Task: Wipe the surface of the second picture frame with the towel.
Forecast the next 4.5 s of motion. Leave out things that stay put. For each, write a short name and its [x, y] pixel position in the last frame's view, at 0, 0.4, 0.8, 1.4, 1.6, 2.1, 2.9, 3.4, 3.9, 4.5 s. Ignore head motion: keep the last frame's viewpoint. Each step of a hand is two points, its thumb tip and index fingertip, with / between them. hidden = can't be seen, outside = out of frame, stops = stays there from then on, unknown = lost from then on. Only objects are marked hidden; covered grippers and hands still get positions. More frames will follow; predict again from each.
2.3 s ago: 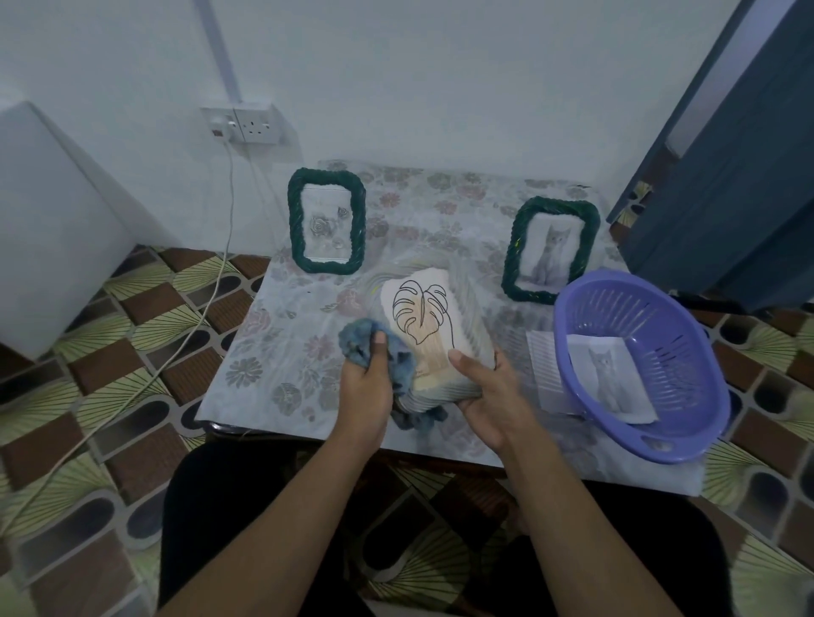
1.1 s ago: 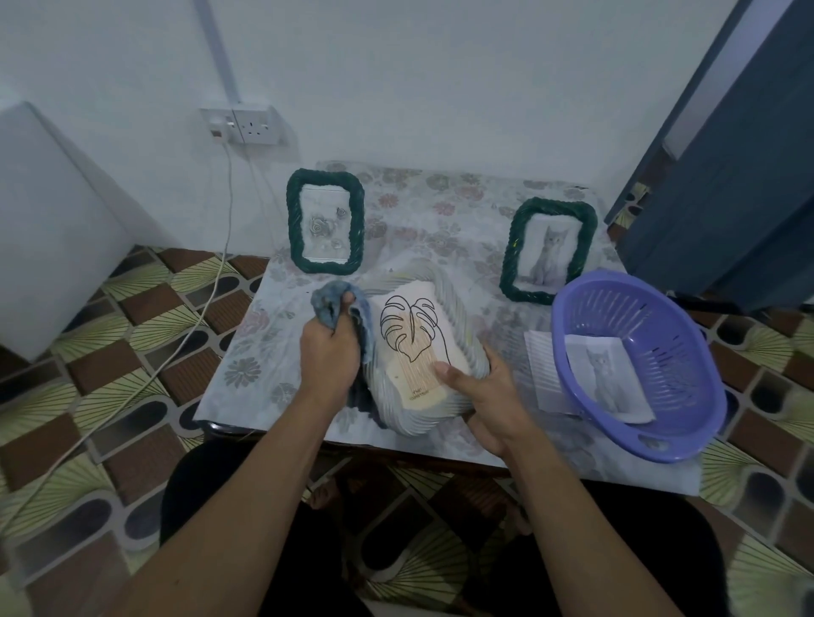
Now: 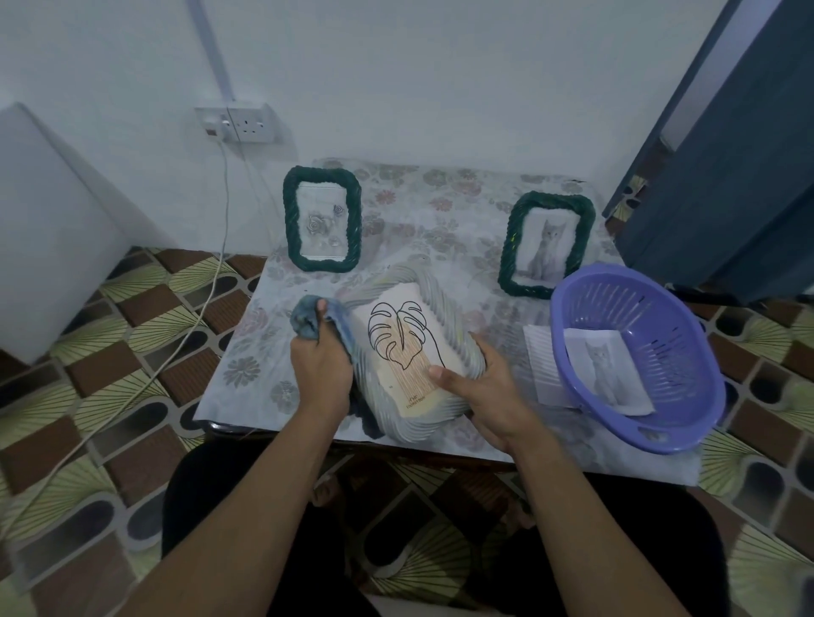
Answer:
gray picture frame with leaf drawing: [407, 352] [400, 351] [409, 358] [422, 351] [419, 351] [428, 349] [430, 355] [429, 352] [423, 363] [426, 359]
blue towel: [326, 329] [309, 341] [332, 331] [354, 341] [350, 340] [349, 349] [358, 348] [362, 341] [347, 348] [320, 327]
left hand: [324, 300]/[346, 332] [284, 316]/[337, 309] [335, 301]/[346, 327] [363, 315]/[368, 330] [348, 308]/[358, 332] [366, 338]/[373, 335] [360, 317]/[371, 332] [366, 312]/[377, 335] [313, 301]/[345, 319] [306, 304]/[343, 303]
right hand: [428, 374]/[432, 339] [426, 375]/[427, 340] [436, 367]/[438, 332] [451, 354]/[461, 327] [445, 353]/[456, 326] [457, 348]/[468, 321] [458, 356]/[468, 331] [457, 353]/[470, 328] [452, 363]/[462, 337] [454, 359]/[461, 335]

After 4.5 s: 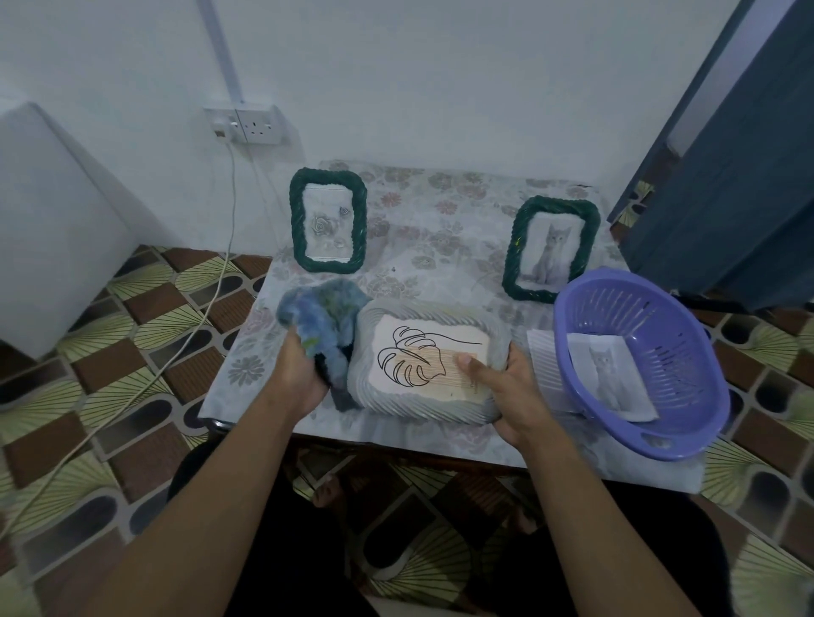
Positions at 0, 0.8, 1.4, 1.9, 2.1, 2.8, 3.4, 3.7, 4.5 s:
gray picture frame with leaf drawing: [429, 361] [429, 364] [420, 371] [420, 383] [425, 386] [455, 354] [443, 368] [440, 364] [441, 376]
blue towel: [324, 327] [354, 359] [351, 340] [356, 350] [358, 355] [386, 376] [385, 368] [385, 361] [398, 361]
left hand: [311, 304]/[347, 304] [367, 342]/[370, 331] [353, 320]/[365, 335] unknown
right hand: [457, 361]/[464, 338] [455, 363]/[464, 335] [443, 370]/[451, 343] [447, 379]/[456, 352] [448, 375]/[453, 347] [460, 342]/[466, 324] [450, 347]/[454, 325] [447, 343]/[453, 321] [450, 353]/[453, 331]

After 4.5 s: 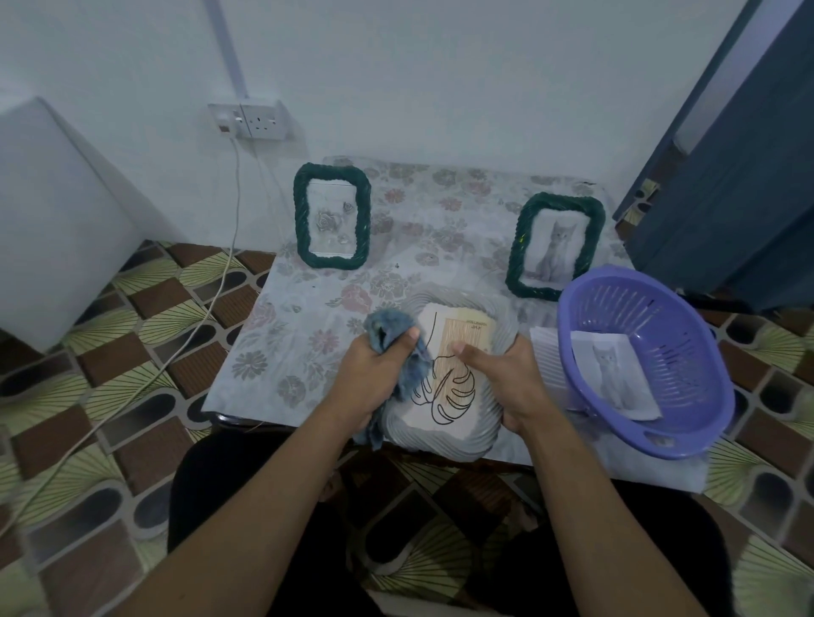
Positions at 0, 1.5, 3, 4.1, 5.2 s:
gray picture frame with leaf drawing: [444, 371] [429, 373] [427, 387] [478, 367] [443, 350]
blue towel: [401, 356] [393, 328] [423, 327] [442, 361] [356, 323]
left hand: [413, 329]/[421, 346] [407, 305]/[412, 318] [459, 329]/[460, 282] [427, 393]/[424, 350] [368, 309]/[376, 333]
right hand: [453, 349]/[456, 327] [435, 348]/[438, 327] [481, 325]/[444, 323] [544, 344]/[517, 342] [520, 311]/[466, 322]

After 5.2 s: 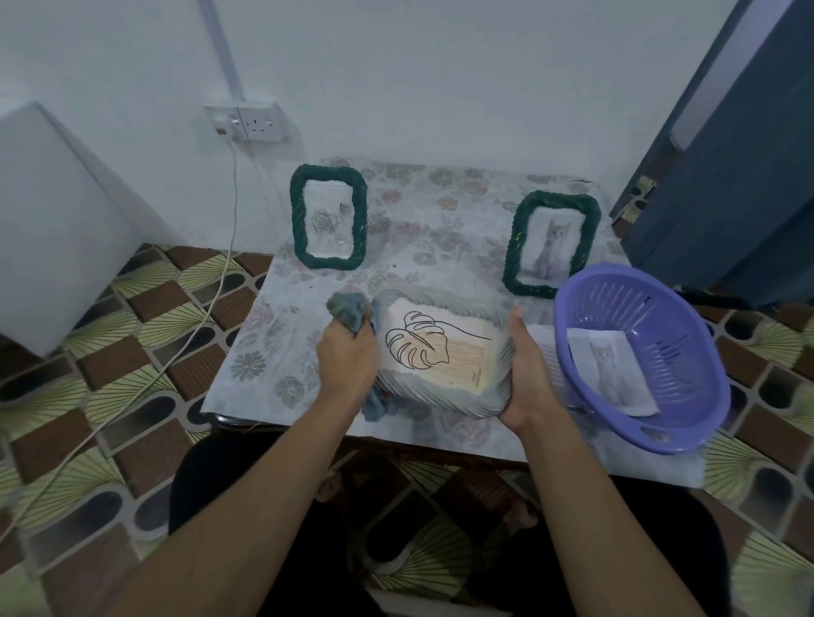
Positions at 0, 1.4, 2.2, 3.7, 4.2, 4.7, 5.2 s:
gray picture frame with leaf drawing: [440, 349] [463, 324] [451, 331] [441, 331] [419, 337] [445, 313] [451, 351]
blue towel: [352, 322] [407, 304] [388, 321] [306, 331] [314, 339] stops
left hand: [365, 309]/[373, 332] [466, 365]/[452, 310] [441, 362]/[427, 314] [374, 335]/[370, 361] [391, 337]/[391, 330] [461, 342]/[447, 321] [449, 346]/[440, 331]
right hand: [515, 308]/[462, 320] [521, 315]/[490, 315] [508, 325]/[475, 323] [510, 320]/[481, 317] [468, 343]/[486, 330] [474, 326]/[439, 322] [495, 333]/[453, 340]

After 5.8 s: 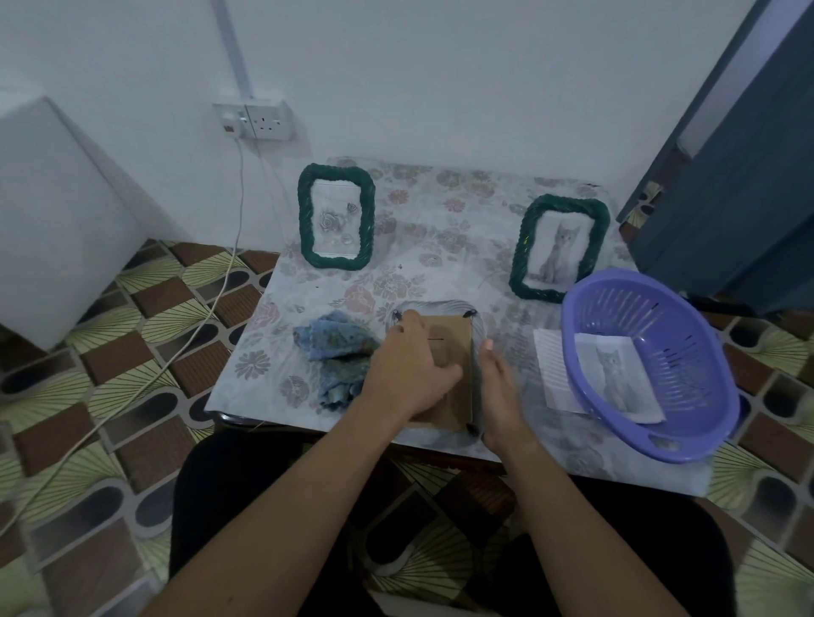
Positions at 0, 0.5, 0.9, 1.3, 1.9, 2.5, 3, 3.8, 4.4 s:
gray picture frame with leaf drawing: [440, 364] [447, 352] [479, 335] [440, 336] [429, 331] [435, 254] [443, 212] [441, 208] [443, 201]
left hand: [457, 363]/[424, 330] [452, 340]/[425, 313] [450, 317]/[445, 298] [394, 330]/[391, 332] [380, 309]/[415, 321] [388, 230]/[413, 241] [402, 205]/[426, 212] [401, 192]/[416, 212] [403, 199]/[407, 208]
right hand: [482, 341]/[460, 344] [502, 341]/[461, 344] [460, 340]/[430, 341] [474, 326]/[453, 323] [472, 323]/[457, 313] [476, 271]/[480, 258] [470, 236]/[475, 223] [456, 233]/[475, 219] [458, 226]/[491, 212]

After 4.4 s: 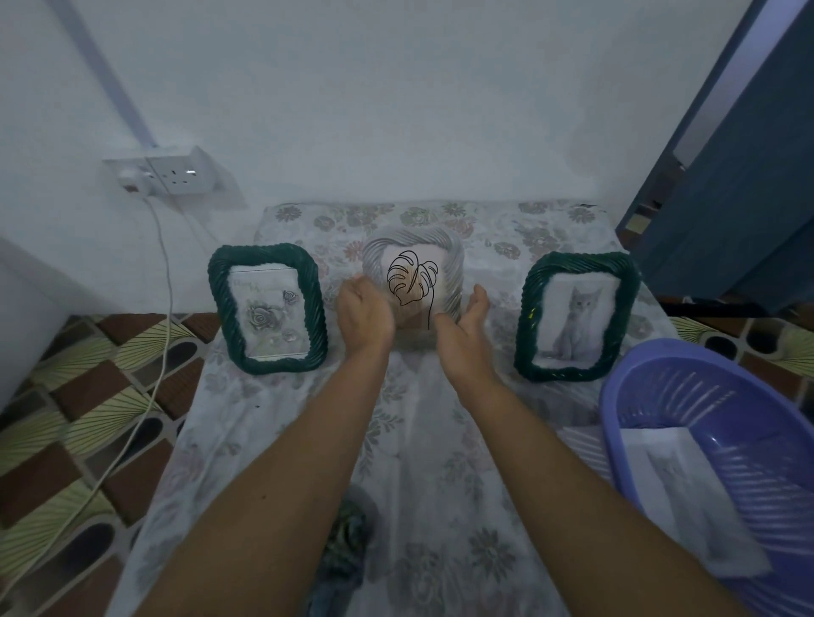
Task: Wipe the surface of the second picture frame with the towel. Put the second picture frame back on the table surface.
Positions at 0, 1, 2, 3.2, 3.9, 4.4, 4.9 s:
gray picture frame with leaf drawing: [413, 286] [411, 323] stops
blue towel: [341, 553] [316, 541] [372, 534] [415, 609] [418, 596] [446, 529] [419, 502]
left hand: [357, 278]/[366, 282] [294, 540]/[305, 501] [275, 527]/[262, 494] [400, 572]/[393, 489] outside/[385, 508] [308, 512]/[305, 545] [291, 428]/[309, 442]
right hand: [438, 310]/[480, 280] [316, 578]/[361, 500] [430, 509]/[414, 502] [484, 551]/[494, 556] [467, 516]/[465, 456] [573, 442]/[581, 440] [562, 387]/[571, 396]

